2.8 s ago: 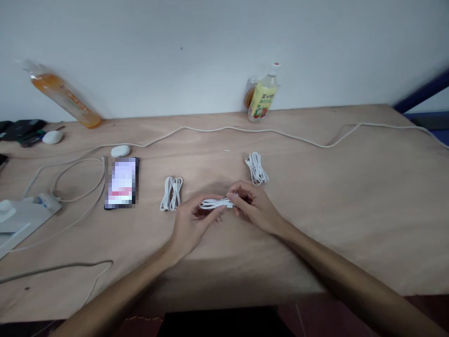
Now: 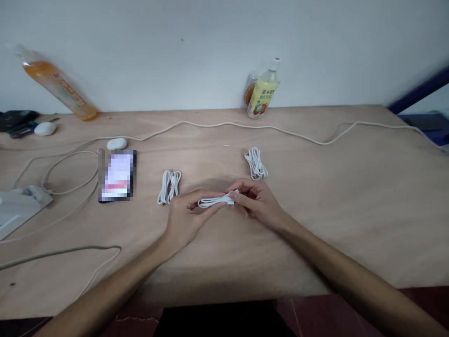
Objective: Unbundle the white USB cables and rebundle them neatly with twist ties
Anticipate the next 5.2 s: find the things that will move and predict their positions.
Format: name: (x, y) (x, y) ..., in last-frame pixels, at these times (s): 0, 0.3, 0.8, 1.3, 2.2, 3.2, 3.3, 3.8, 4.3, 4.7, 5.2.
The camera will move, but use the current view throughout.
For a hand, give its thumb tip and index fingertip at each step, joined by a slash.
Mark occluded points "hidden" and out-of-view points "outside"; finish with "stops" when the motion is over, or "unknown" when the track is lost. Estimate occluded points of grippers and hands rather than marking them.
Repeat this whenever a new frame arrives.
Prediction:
right hand: (227, 192)/(225, 197) (228, 192)/(227, 199) (227, 191)/(227, 199) (223, 205)/(223, 197) (227, 191)/(226, 197) (229, 186)/(229, 198) (229, 186)/(229, 198) (229, 185)/(224, 197) (231, 184)/(222, 195) (227, 189)/(228, 199) (227, 189)/(230, 203)

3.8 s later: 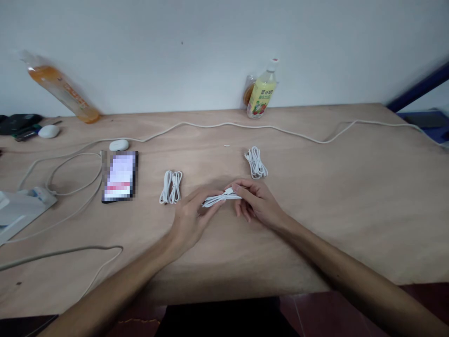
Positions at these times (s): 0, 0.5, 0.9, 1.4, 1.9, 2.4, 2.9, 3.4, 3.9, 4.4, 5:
bundled white USB cable: (222, 197) (222, 197) (222, 199) (222, 198) (222, 202) (221, 194) (215, 189) stops
left hand: (223, 201)/(225, 194) (223, 201)/(225, 196) (224, 202)/(224, 197) (223, 202)/(224, 198) (224, 204)/(224, 202) (220, 191)/(226, 203) (219, 188)/(222, 195) (219, 189)/(220, 193) (220, 188)/(219, 195) (220, 188)/(218, 196) (221, 189)/(217, 201)
right hand: (230, 184)/(225, 197) (232, 183)/(223, 194) (228, 188)/(229, 198) (228, 188)/(231, 202) (226, 189)/(228, 197) (220, 175)/(226, 185) (215, 180)/(212, 179) (214, 191)/(212, 187) (215, 194)/(212, 186) (215, 194)/(212, 186) (217, 190)/(213, 186)

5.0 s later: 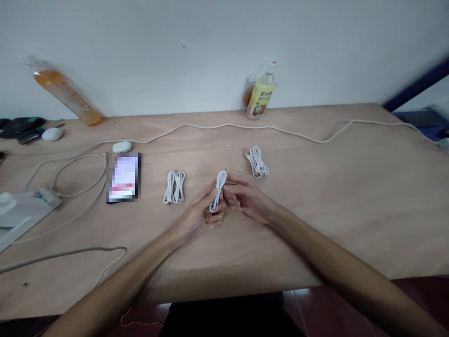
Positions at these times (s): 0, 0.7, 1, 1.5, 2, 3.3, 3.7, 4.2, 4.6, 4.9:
bundled white USB cable: (218, 192) (225, 192) (224, 190) (220, 183) (220, 183) (231, 193) (235, 195) stops
left hand: (225, 189)/(221, 201) (224, 190)/(231, 197) (226, 191)/(231, 193) (223, 189)/(224, 183) (223, 188)/(225, 186) (237, 208)/(232, 195) (234, 210)/(235, 194) (234, 209)/(235, 195) (234, 207)/(236, 194) (239, 206)/(237, 206)
right hand: (221, 189)/(216, 186) (229, 177)/(220, 178) (226, 181)/(217, 179) (222, 186)/(219, 183) (224, 183)/(221, 187) (230, 173)/(226, 184) (236, 169)/(238, 185) (239, 172)/(240, 188) stops

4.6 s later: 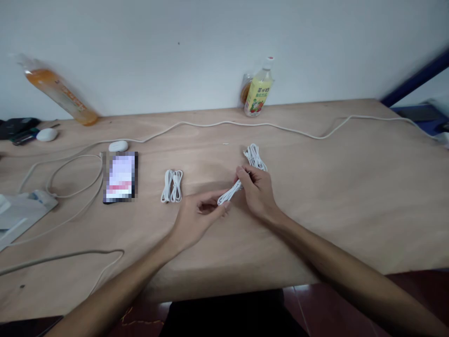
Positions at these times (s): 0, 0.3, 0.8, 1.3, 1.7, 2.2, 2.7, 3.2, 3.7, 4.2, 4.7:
bundled white USB cable: (232, 192) (232, 193) (232, 196) (230, 200) (227, 201) (228, 193) (229, 193) (223, 194) (224, 193) (224, 192) (229, 188)
left hand: (232, 205)/(233, 191) (236, 203)/(235, 204) (239, 211)/(235, 210) (232, 214)/(228, 216) (231, 207)/(220, 219) (233, 201)/(234, 206) (232, 200)/(235, 203) (234, 202)/(226, 202) (230, 197)/(232, 202) (232, 199)/(227, 202) (231, 201)/(235, 199)
right hand: (237, 169)/(237, 186) (238, 170)/(236, 187) (235, 172)/(236, 190) (230, 177)/(231, 196) (226, 181)/(228, 199) (226, 170)/(228, 178) (227, 170)/(218, 176) (222, 176)/(215, 171) (225, 175)/(215, 169) (228, 171)/(213, 179) (230, 167)/(216, 171)

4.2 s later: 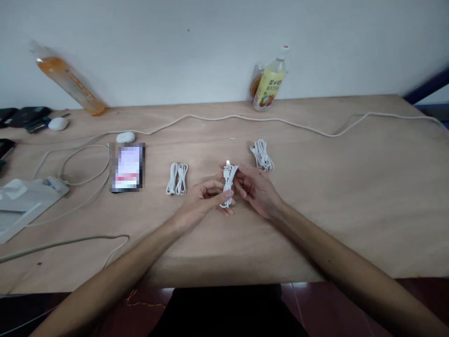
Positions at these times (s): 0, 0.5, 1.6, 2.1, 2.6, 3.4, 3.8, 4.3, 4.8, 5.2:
left hand: (236, 193)/(230, 196) (235, 195)/(239, 193) (232, 191)/(235, 194) (233, 191)/(238, 193) (229, 188)/(235, 190) (232, 190)/(241, 190) (226, 186)/(236, 192) (241, 201)/(242, 194) (228, 188)/(242, 188) (232, 191)/(242, 194)
right hand: (233, 165)/(217, 172) (236, 160)/(221, 164) (234, 161)/(222, 165) (235, 162)/(222, 165) (236, 160)/(223, 161) (234, 163)/(235, 173) (233, 165)/(224, 165) (227, 168)/(227, 171) (237, 159)/(225, 161) (228, 168)/(224, 168)

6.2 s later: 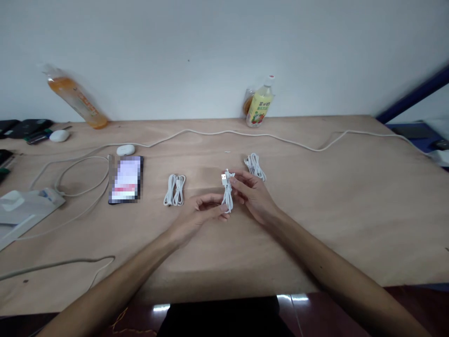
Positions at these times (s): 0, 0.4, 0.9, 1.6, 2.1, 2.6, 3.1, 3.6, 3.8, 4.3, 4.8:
left hand: (232, 208)/(233, 203) (230, 206)/(231, 202) (229, 203)/(230, 195) (226, 201)/(226, 195) (230, 207)/(230, 200) (229, 204)/(226, 196) (225, 203)/(225, 185) (226, 204)/(226, 187) (227, 204)/(227, 188) (232, 208)/(234, 197) (223, 196)/(234, 194)
right hand: (226, 178)/(222, 175) (226, 179)/(224, 181) (225, 180)/(227, 185) (228, 175)/(221, 185) (226, 177)/(224, 184) (227, 176)/(226, 184) (227, 176)/(225, 179) (227, 176)/(225, 181) (226, 176)/(226, 182) (224, 178)/(229, 185) (227, 177)/(221, 174)

